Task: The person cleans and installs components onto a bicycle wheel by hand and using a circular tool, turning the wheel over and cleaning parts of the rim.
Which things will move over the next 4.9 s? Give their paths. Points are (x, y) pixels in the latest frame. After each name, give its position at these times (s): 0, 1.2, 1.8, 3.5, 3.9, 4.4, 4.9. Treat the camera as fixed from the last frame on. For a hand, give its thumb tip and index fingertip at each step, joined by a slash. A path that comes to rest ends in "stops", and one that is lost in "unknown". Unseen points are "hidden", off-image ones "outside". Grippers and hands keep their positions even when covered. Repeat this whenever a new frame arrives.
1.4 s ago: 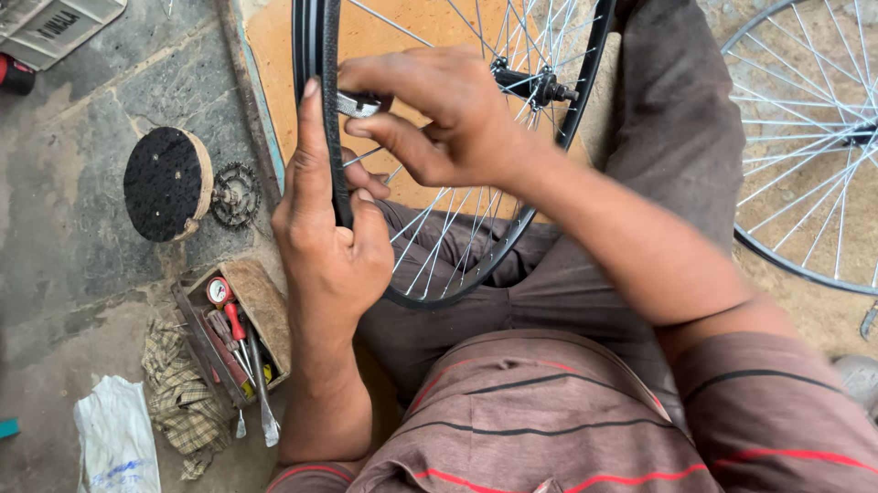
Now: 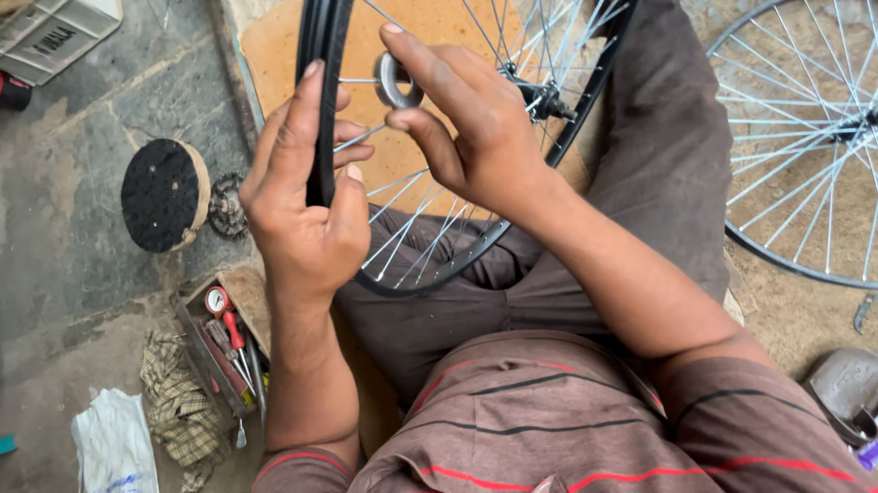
black-rimmed spoked bicycle wheel: (501, 93) (488, 82) (478, 87) (470, 75) (471, 83) stops
round silver spoke wrench: (398, 81) (372, 78) (349, 85) hidden (392, 107) (337, 107) (322, 108)
left hand: (334, 168)/(315, 89) (365, 190)/(320, 130) (336, 153)/(283, 99) (343, 181)/(285, 125) (346, 171)/(299, 114) (327, 171)/(307, 112) (320, 163)/(289, 110)
right hand: (390, 119)/(408, 38) (379, 57)/(365, 82) (358, 100)/(348, 65) unknown

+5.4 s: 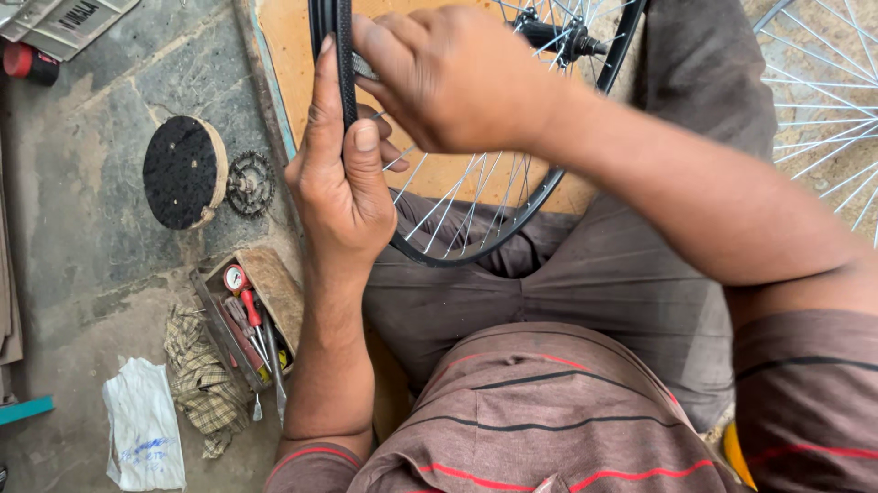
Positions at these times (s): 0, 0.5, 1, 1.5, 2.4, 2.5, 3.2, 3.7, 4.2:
black-rimmed spoked bicycle wheel: (514, 44) (522, 39) (532, 40) (556, 38) (555, 15) (539, 33) (510, 37) (515, 38) (518, 55)
round silver spoke wrench: (364, 66) (365, 51) (378, 52) (388, 55) outside (423, 16) (330, 67) (334, 68) (347, 58)
left hand: (364, 120)/(329, 57) (359, 111)/(326, 48) (368, 115)/(336, 48) (381, 115)/(349, 48) (391, 142)/(351, 69) (373, 144)/(334, 71) (336, 143)/(295, 65) (339, 144)/(296, 63) (343, 156)/(213, 39)
right hand: (384, 92)/(360, 26) (370, 76)/(379, 35) (375, 77)/(393, 45) (400, 78)/(413, 46) (396, 42)/outside (404, 57)/outside (347, 93)/(323, 33) (333, 29)/(324, 63) (343, 101)/(335, 12)

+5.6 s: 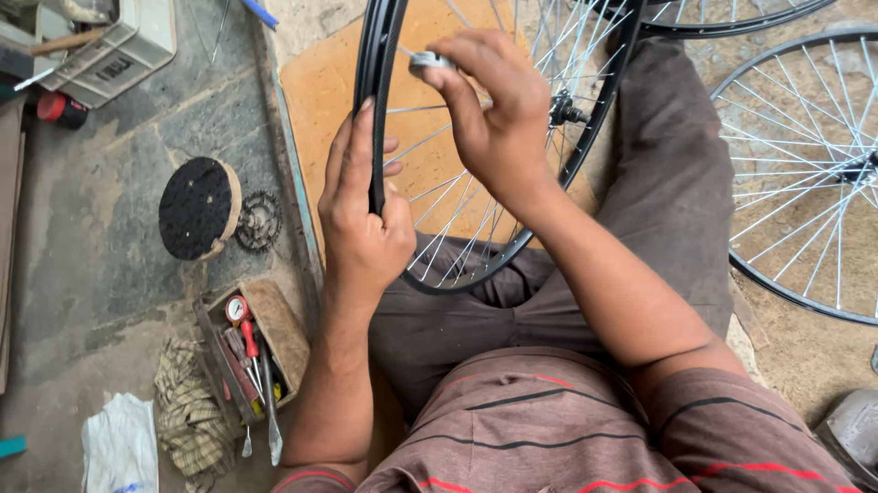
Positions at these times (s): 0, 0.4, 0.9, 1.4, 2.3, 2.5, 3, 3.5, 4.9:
black-rimmed spoked bicycle wheel: (519, 104) (521, 112) (525, 112) (512, 107) (482, 107) (466, 109) (462, 119) (464, 123) (533, 116)
round silver spoke wrench: (431, 63) (425, 115) (415, 131) (378, 128) (408, 116) (404, 107) (417, 111) (423, 115) (476, 91)
left hand: (379, 186)/(367, 107) (378, 186)/(365, 110) (385, 207)/(374, 128) (371, 200)/(345, 123) (405, 136)/(389, 61) (416, 134)/(405, 68) (431, 122)/(396, 118) (433, 141)/(424, 70) (409, 219)/(377, 144)
right hand: (435, 66)/(439, 51) (422, 91)/(424, 78) (422, 138)/(420, 112) (373, 90)/(386, 133) (411, 72)/(412, 124) (416, 80)/(388, 74) (435, 117)/(409, 106) (429, 82)/(432, 130) (461, 115)/(481, 74)

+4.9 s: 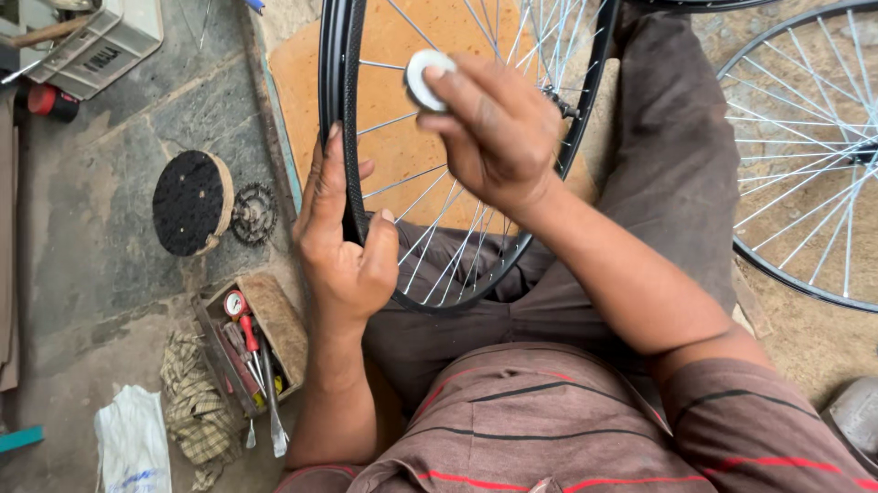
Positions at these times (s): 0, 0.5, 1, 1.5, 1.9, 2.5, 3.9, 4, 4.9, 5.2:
black-rimmed spoked bicycle wheel: (494, 104) (508, 109) (494, 105) (478, 86) (472, 91) (469, 87) (445, 86) (440, 84) (441, 87) (444, 102)
round silver spoke wrench: (431, 79) (356, 98) (344, 92) (339, 78) (351, 92) (357, 91) (378, 106) (370, 108) (372, 82) (374, 105)
left hand: (376, 213)/(336, 137) (344, 194)/(310, 106) (336, 185)/(300, 97) (343, 178)/(303, 78) (342, 179)/(306, 72) (348, 184)/(313, 77) stops
right hand: (418, 105)/(433, 63) (370, 112)/(358, 82) (350, 120)/(345, 75) (331, 61)/(327, 78) (340, 115)/(337, 94) (364, 92)/(357, 67) (342, 54)/(346, 91) (341, 68)/(335, 84) (363, 96)/(356, 59) (369, 126)/(363, 53)

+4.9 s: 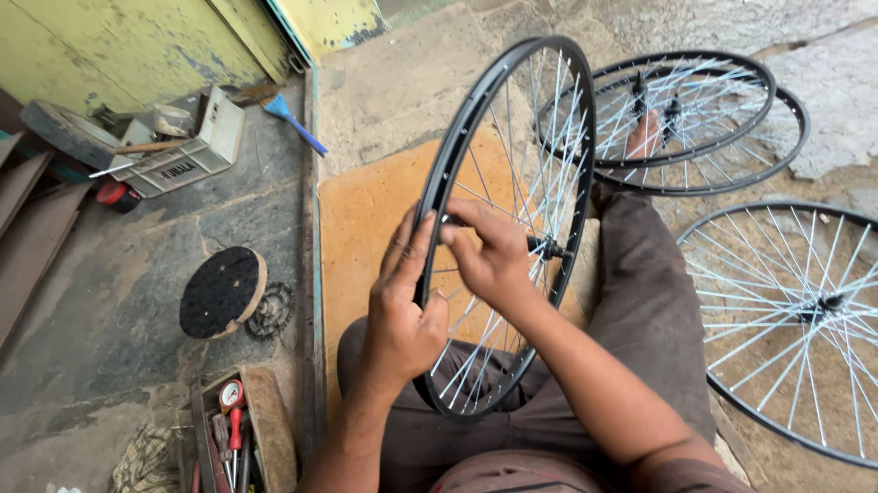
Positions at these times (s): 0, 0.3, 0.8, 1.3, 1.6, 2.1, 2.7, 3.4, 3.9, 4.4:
black-rimmed spoked bicycle wheel: (510, 230) (510, 240) (510, 256) (500, 249) (499, 253) (508, 256) (523, 254) (538, 227) (529, 238) (526, 238)
round silver spoke wrench: (451, 220) (456, 234) (477, 200) (485, 207) (479, 204) (496, 216) (505, 218) (513, 226) (436, 269) (413, 259)
left hand: (424, 287)/(426, 213) (424, 289)/(426, 213) (432, 300)/(437, 223) (433, 310)/(436, 232) (430, 308)/(435, 231) (438, 318)/(450, 242) (439, 323)/(451, 247) (437, 348)/(428, 297) (401, 321)/(385, 274) (401, 319)/(386, 269)
right hand: (443, 228)/(444, 205) (446, 248)/(461, 202) (477, 207)/(473, 183) (488, 175)/(484, 212) (464, 214)/(475, 186) (481, 232)/(479, 208) (510, 185)/(499, 221) (497, 216)/(518, 178) (437, 284)/(431, 249) (418, 263)/(413, 252)

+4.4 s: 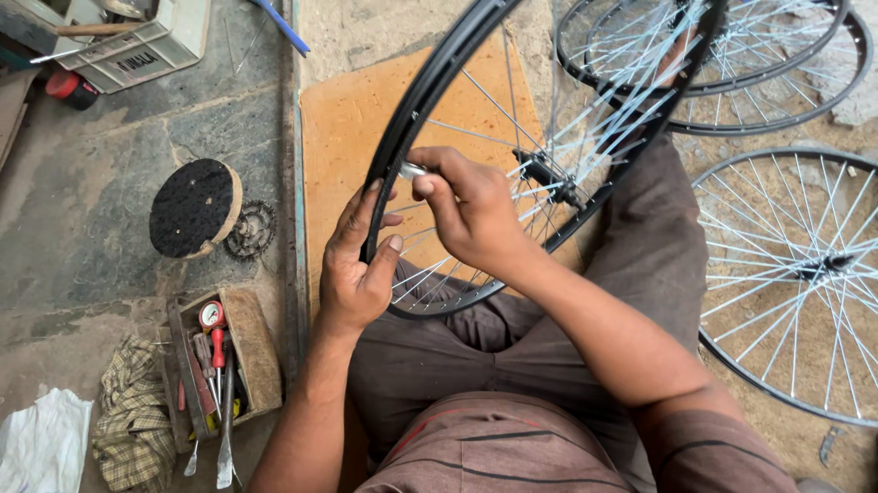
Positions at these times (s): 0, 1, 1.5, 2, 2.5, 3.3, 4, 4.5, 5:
black-rimmed spoked bicycle wheel: (545, 153) (497, 162) (487, 171) (487, 171) (495, 173) (523, 166) (540, 156) (547, 162) (544, 182)
round silver spoke wrench: (413, 170) (431, 156) (428, 142) (434, 166) (437, 164) (479, 174) (488, 172) (449, 204) (423, 182)
left hand: (396, 239)/(381, 180) (392, 213)/(386, 134) (398, 213)/(384, 130) (398, 223)/(384, 138) (403, 225)/(396, 140) (446, 226)/(449, 145) (433, 270)/(429, 206) (377, 235)/(389, 171) (377, 237)/(391, 175)
right hand: (419, 175)/(413, 163) (438, 167)/(433, 148) (429, 140)/(419, 138) (421, 143)/(416, 149) (431, 177)/(428, 156) (465, 190)/(478, 148) (497, 164)/(491, 147) (447, 220)/(466, 185) (425, 178)/(425, 167)

